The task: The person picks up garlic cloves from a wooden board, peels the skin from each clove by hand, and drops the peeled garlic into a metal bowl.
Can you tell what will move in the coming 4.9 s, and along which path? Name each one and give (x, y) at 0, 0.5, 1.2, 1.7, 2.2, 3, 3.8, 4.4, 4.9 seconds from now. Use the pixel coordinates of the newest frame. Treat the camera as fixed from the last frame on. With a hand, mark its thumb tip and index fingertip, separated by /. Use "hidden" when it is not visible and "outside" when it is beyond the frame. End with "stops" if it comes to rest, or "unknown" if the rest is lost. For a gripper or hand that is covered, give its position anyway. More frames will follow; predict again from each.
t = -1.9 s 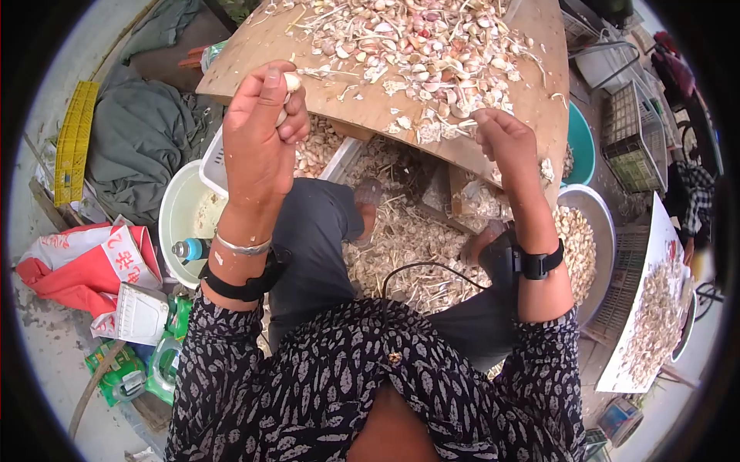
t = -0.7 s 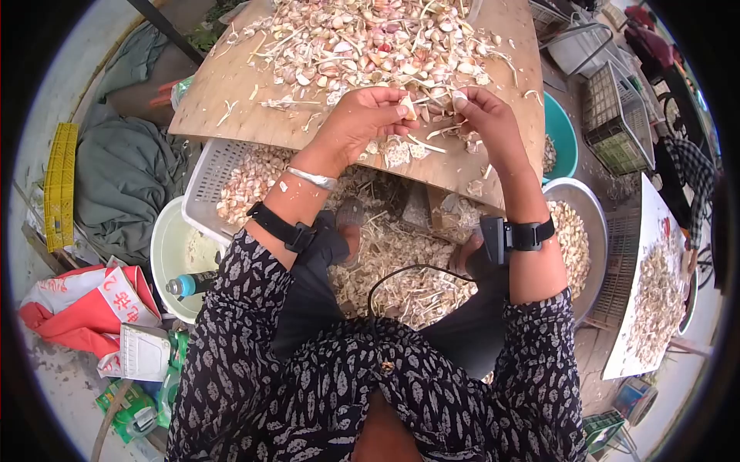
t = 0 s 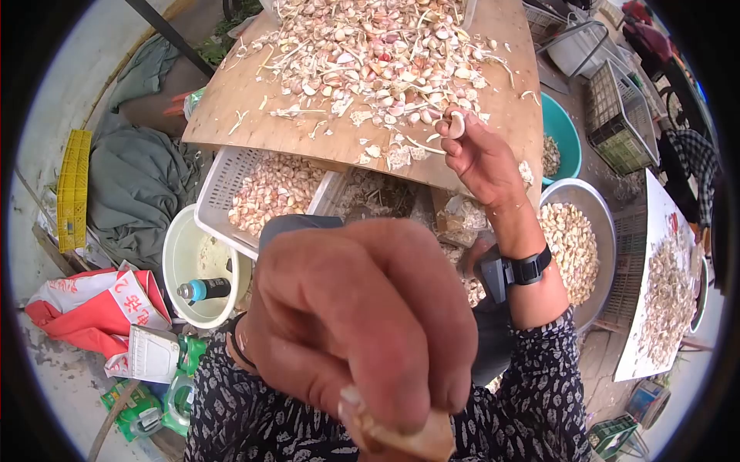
white garlic clove: (457, 125) (463, 152) (480, 275) hidden hidden hidden hidden hidden hidden
pale purple garlic clove: hidden hidden hidden hidden (336, 256) (319, 227) hidden hidden hidden
slender pinkish garlic clove: hidden hidden hidden hidden hidden hidden (413, 103) (198, 220) hidden
left hand: (368, 432)/(398, 384) outside (394, 115)/(391, 107) (400, 106)/(399, 97) (313, 252)/(325, 230) (294, 240)/(326, 189) (411, 103)/(414, 109) (191, 216)/(201, 201) (112, 335)/(111, 330)
right hand: (468, 118)/(448, 111) (456, 125)/(434, 124) (529, 259)/(421, 276) (494, 386)/(456, 415) (477, 91)/(451, 98) (430, 119)/(431, 113) (567, 380)/(535, 393) (237, 154)/(236, 149) (293, 115)/(294, 113)

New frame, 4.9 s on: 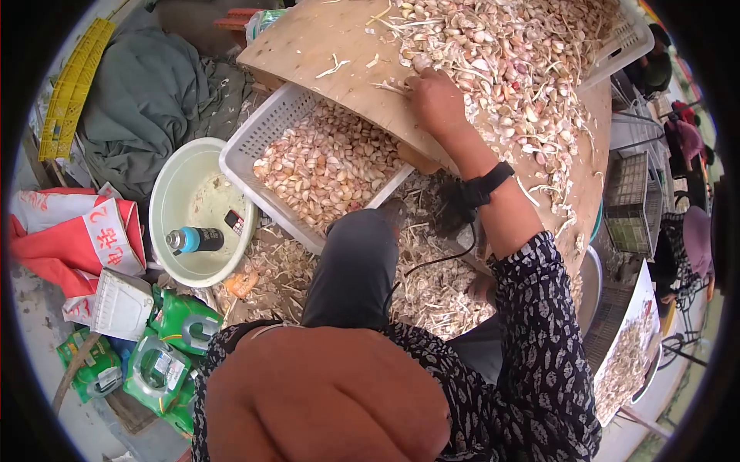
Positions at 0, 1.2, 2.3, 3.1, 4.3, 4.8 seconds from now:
small pale garlic clove: hidden (360, 149) (624, 419) (498, 162) hidden hidden
orange-tinted garlic clove: hidden hidden hidden (566, 166) (471, 131) (490, 147)
cream garlic clove: hidden hidden hidden hidden (518, 124) (510, 139)
left hand: outside (364, 155)/(368, 140) (625, 405)/(624, 408) (508, 135)/(513, 130) (470, 103)/(477, 110) (493, 121)/(498, 129)
right hand: (417, 96)/(417, 95) (535, 251)/(524, 243) (539, 151)/(536, 145) (579, 166)/(562, 155) (522, 124)/(522, 119) (614, 368)/(586, 381)

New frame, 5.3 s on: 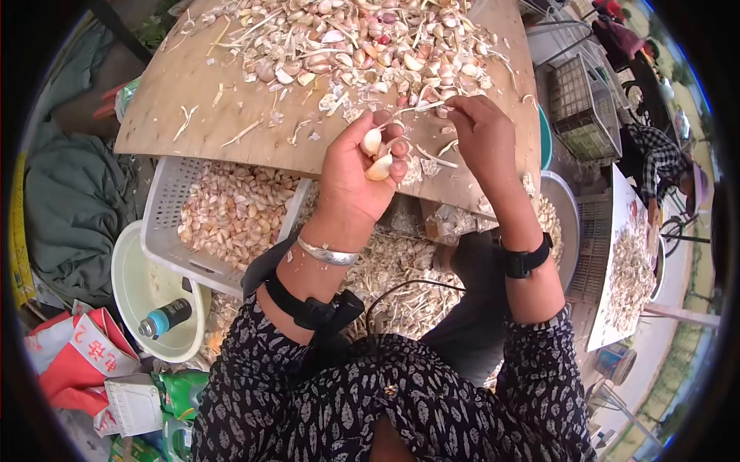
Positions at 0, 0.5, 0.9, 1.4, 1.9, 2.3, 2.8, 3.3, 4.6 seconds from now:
orange-tinted garlic clove: (379, 167) (362, 145) (362, 150) (343, 143) (372, 157) (374, 154) (349, 145) (362, 153) (417, 187)
cream garlic clove: (371, 141) (350, 125) (348, 129) (326, 119) hidden hidden hidden hidden hidden
pinkish white garlic clove: hidden (531, 320) (391, 188) (328, 138) (359, 148) (363, 147) (355, 146) (347, 144) hidden
garlic clove with papery skin: hidden hidden hidden hidden hidden (417, 96) (407, 123) hidden (439, 142)
left hand: (355, 113)/(382, 116) (347, 101)/(360, 102) (340, 104)/(360, 104) (318, 99)/(333, 96) (350, 111)/(370, 115) (358, 110)/(373, 113) (330, 99)/(342, 101) (344, 105)/(358, 107) (431, 141)/(431, 143)
right hand: (450, 116)/(449, 103) (573, 293)/(518, 291) (554, 450)/outside (400, 95)/(396, 91) (458, 120)/(454, 120) (420, 96)/(420, 91) (413, 127)/(398, 104) outside (446, 134)/(444, 139)

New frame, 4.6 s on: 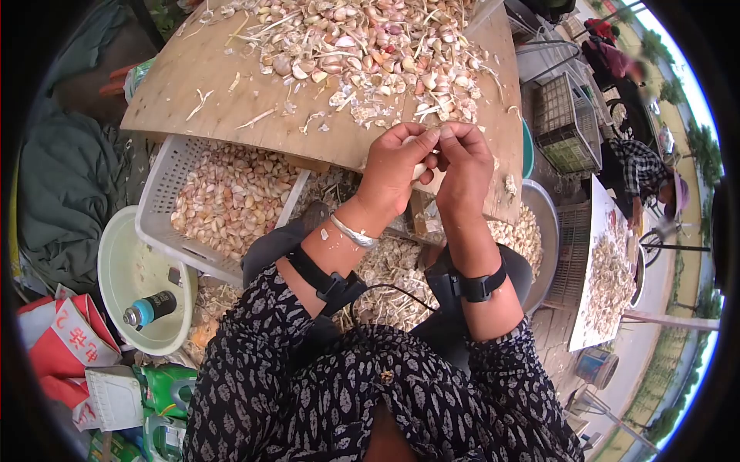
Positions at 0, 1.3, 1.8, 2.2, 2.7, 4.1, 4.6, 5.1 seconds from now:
orange-tinted garlic clove: (419, 171) (315, 135) hidden hidden hidden hidden hidden hidden
dry garlic stalk: hidden hidden hidden hidden hidden (450, 128) (465, 175) (475, 181)
tan garlic clove: hidden hidden hidden hidden hidden hidden (478, 149) (475, 166)
left hand: (433, 133)/(432, 135) (291, 91)/(318, 85) (411, 86)/(408, 78) (416, 98)/(425, 94) (474, 161)/(473, 147) (335, 123)/(326, 109) (480, 149)/(477, 149) (481, 173)/(473, 174)
right hand: (445, 128)/(443, 132) (435, 111)/(429, 99) (460, 128)/(457, 126) (435, 125)/(433, 124) (488, 159)/(480, 157) (456, 110)/(454, 104) (486, 147)/(478, 148) (484, 158)/(475, 168)

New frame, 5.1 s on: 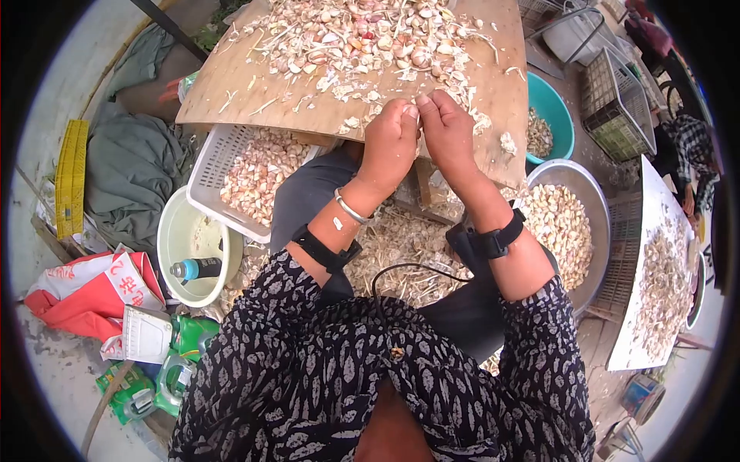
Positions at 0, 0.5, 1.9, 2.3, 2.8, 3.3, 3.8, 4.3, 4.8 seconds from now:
tan garlic clove: (414, 109) (356, 115) hidden hidden hidden hidden hidden hidden hidden
papery white garlic clove: hidden hidden (430, 99) (410, 90) (405, 90) (395, 89) (433, 99) hidden hidden
left hand: (415, 112)/(417, 118) (348, 111)/(360, 104) (427, 98)/(431, 92) (402, 86)/(406, 89) (263, 423)/(267, 403) (380, 87)/(405, 73) (433, 95)/(438, 95) (390, 94)/(393, 96) (339, 105)/(351, 89)
right hand: (420, 99)/(421, 113) (420, 89)/(408, 97) (428, 97)/(431, 100) (469, 84)/(466, 88) (492, 78)/(473, 75) (491, 80)/(473, 71) (449, 88)/(435, 87) (430, 105)/(425, 100) (399, 170)/(395, 165)

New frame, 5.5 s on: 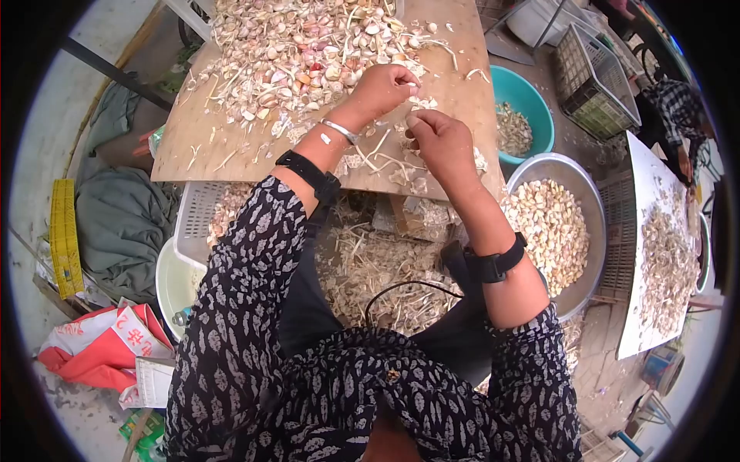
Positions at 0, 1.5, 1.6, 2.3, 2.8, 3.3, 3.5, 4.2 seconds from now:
brownish garlic piece: hidden (365, 98) (360, 110) (347, 127) hidden hidden hidden hidden
pinkish garlic piece: hidden hidden hidden hidden (383, 92) (359, 116) (356, 115) hidden
left hand: (411, 93)/(413, 89) (345, 106)/(350, 112) (358, 122)/(353, 126) (316, 125)/(342, 133) (324, 120)/(332, 126) (348, 126)/(358, 134) (345, 129)/(355, 136) (307, 112)/(317, 116)
right hand: (414, 123)/(409, 124) (376, 88)/(371, 100) (366, 103)/(363, 115) (356, 109)/(351, 112) (384, 96)/(387, 94) (359, 115)/(358, 114) (367, 108)/(357, 113) (360, 84)/(357, 77)

